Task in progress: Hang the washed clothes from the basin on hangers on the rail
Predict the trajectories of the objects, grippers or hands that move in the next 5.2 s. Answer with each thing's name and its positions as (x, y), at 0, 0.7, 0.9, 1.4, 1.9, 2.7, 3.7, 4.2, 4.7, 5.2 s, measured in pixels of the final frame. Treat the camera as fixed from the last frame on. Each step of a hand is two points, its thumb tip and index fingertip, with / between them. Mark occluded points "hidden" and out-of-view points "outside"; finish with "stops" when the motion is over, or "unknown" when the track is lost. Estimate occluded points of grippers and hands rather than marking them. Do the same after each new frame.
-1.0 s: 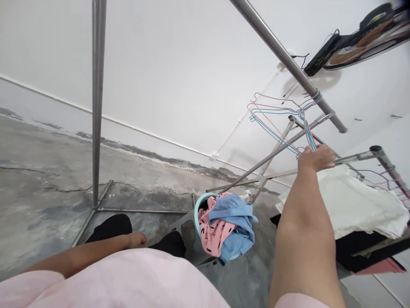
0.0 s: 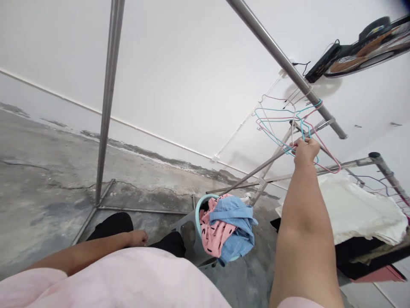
pale pink wire hanger: (282, 117) (278, 116) (276, 113) (273, 110) (271, 106) (265, 95) (290, 123) (296, 126) (305, 130) (248, 194)
right hand: (298, 141)/(298, 137) (289, 147)/(299, 132) (282, 144)/(294, 130) (279, 143)/(287, 133) (278, 141)/(282, 135) (276, 132)/(280, 124) (294, 137)/(287, 139) unknown

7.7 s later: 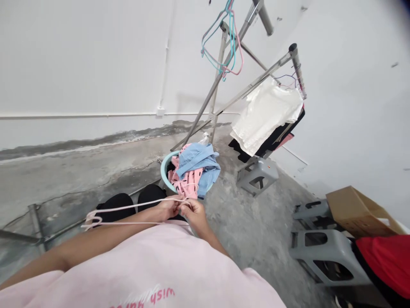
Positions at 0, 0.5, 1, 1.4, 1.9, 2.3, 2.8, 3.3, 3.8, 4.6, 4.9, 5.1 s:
pale pink wire hanger: (138, 212) (129, 220) (152, 213) (162, 203) (195, 182) (188, 187) (170, 174) (182, 167) (179, 172) (182, 166) (189, 170) (189, 174)
blue checked shirt: (201, 164) (201, 164) (201, 164) (200, 162) (198, 160) (175, 164) (167, 176) (167, 178) (171, 180) (172, 171) (174, 173) (176, 175)
right hand: (181, 207)/(181, 210) (166, 202)/(164, 206) (163, 209)/(163, 208) (180, 207)/(178, 210) (211, 189)/(209, 190) (221, 183)/(218, 182) (203, 165)/(201, 167) (205, 168)/(205, 169) (184, 173)/(184, 175) (190, 166)/(191, 167) (193, 164)/(194, 164) (195, 169)/(196, 170)

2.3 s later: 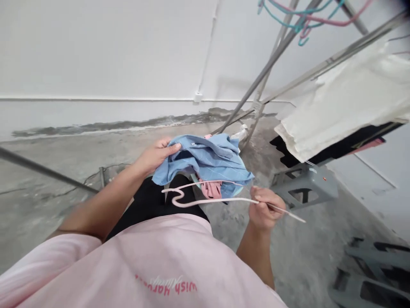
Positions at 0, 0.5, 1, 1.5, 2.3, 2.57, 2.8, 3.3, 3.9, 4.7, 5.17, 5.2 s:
pale pink wire hanger: (215, 194) (196, 174) (211, 167) (206, 172) (211, 164) (219, 171) (218, 175) (221, 179) (214, 181) (250, 143) (223, 175) (214, 175)
blue checked shirt: (204, 161) (195, 173) (195, 174) (199, 177) (202, 166) (204, 169) (205, 172) (201, 170) (203, 175) (198, 166) (201, 170) (208, 167)
left hand: (186, 147)/(184, 149) (180, 170)/(183, 167) (165, 161)/(171, 155) (181, 171)/(187, 166) (171, 156)/(173, 156) (184, 177)/(188, 176) (180, 173)/(177, 176) (191, 191)/(195, 192) (183, 172)/(184, 175) (161, 150)/(166, 157) (171, 154)/(177, 155) (173, 154)/(177, 155)
right hand: (260, 202)/(255, 199) (238, 172)/(235, 172) (240, 175)/(239, 176) (212, 175)/(212, 177) (221, 167)/(222, 167) (225, 164)/(225, 165) (226, 171)/(227, 172) (221, 169)/(221, 170) (214, 180)/(215, 176) (209, 168)/(209, 157) unknown

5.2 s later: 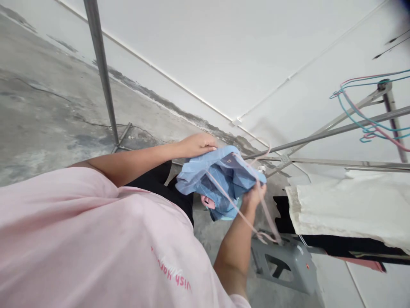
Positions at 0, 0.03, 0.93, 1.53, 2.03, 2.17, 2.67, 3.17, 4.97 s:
pale pink wire hanger: (243, 192) (234, 188) (239, 169) (234, 154) (229, 154) (238, 151) (262, 53) outside hidden
blue checked shirt: (219, 178) (221, 179) (225, 178) (227, 173) (225, 175) (231, 173) (270, 111) (218, 76) (233, 64)
left hand: (215, 150)/(215, 154) (214, 151)/(214, 154) (210, 144)/(207, 147) (203, 134)/(205, 136) (203, 138)/(204, 140) (209, 136)/(206, 139) (201, 49)/(190, 72) unknown

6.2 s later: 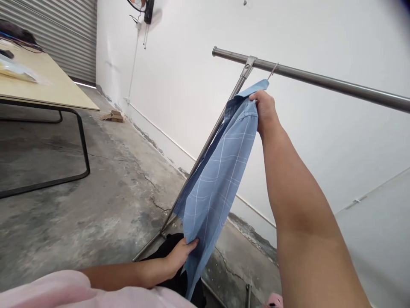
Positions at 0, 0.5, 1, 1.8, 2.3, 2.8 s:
pale pink wire hanger: (255, 96) (245, 98) hidden hidden hidden hidden
blue checked shirt: (217, 184) (194, 164) (213, 153) stops
pink garment with black marks: (275, 300) (275, 300) (275, 300) outside outside outside
left hand: (200, 239)/(204, 241) (167, 209)/(164, 215) (173, 235)/(173, 234) unknown
right hand: (251, 94)/(252, 99) (218, 163)/(221, 154) (209, 252)/(207, 244) outside outside outside

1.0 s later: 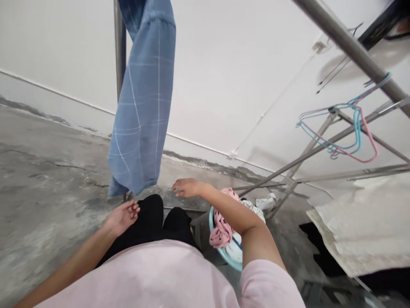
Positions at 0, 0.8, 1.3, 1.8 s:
pink garment with black marks: (222, 225) (230, 213) (222, 214) (235, 214)
right hand: (177, 197)/(173, 193) (224, 240)/(232, 227) (218, 236)/(231, 225) (233, 232)/(236, 229)

